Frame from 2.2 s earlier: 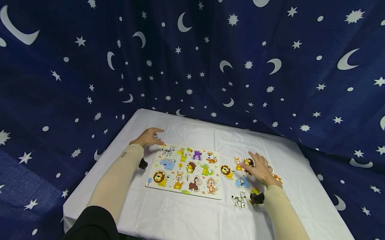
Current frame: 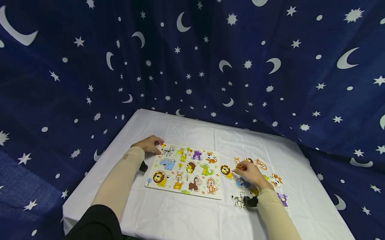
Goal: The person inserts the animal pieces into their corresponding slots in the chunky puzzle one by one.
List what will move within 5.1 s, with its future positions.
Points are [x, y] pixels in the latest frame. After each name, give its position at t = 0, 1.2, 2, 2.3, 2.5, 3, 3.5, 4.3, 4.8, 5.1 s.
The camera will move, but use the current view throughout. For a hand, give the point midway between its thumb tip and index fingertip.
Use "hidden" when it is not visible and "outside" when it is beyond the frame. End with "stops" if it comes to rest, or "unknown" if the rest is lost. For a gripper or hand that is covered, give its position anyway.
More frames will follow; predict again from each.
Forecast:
right hand: [240, 171] [237, 173] [236, 174] [237, 174] [237, 173] [236, 173] [230, 170] stops

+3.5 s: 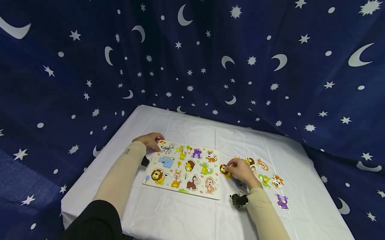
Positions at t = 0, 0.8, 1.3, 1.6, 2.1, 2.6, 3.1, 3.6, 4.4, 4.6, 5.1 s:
lion puzzle piece: [225, 171] [225, 171] [226, 171] [225, 171] [227, 170] [228, 171] [226, 170] [223, 169] [219, 168] stops
right hand: [231, 170] [230, 173] [230, 173] [231, 172] [233, 171] [233, 172] [231, 170] [228, 169] [224, 169] stops

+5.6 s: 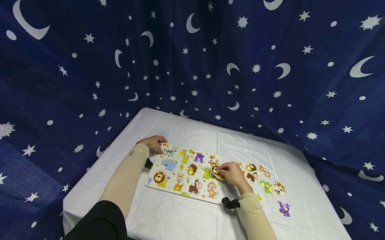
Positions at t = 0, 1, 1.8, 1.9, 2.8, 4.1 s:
lion puzzle piece: [217, 172] [213, 173] [209, 175] [209, 175] [205, 175] [195, 175]
right hand: [222, 173] [218, 174] [214, 175] [214, 175] [209, 175] [198, 176]

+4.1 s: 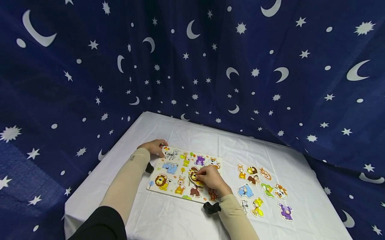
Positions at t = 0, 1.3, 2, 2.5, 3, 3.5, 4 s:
lion puzzle piece: [196, 177] [189, 178] [183, 179] [181, 179] [178, 179] [176, 179] [174, 179]
right hand: [199, 179] [192, 179] [187, 180] [184, 180] [181, 180] [179, 180] [176, 180]

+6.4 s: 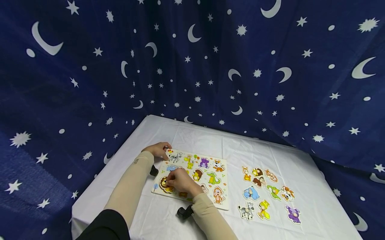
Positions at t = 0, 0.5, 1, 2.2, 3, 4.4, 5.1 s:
right hand: [169, 185] [168, 186] [168, 186] [171, 185] [179, 185] [214, 188] [231, 193]

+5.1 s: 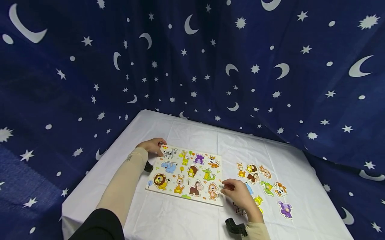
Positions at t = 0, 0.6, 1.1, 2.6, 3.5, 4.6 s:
zebra puzzle piece: [239, 209] [239, 209] [239, 209] [240, 209] [234, 203] [220, 189]
right hand: [226, 190] [238, 197] [244, 206] [245, 212] [239, 205] [226, 190]

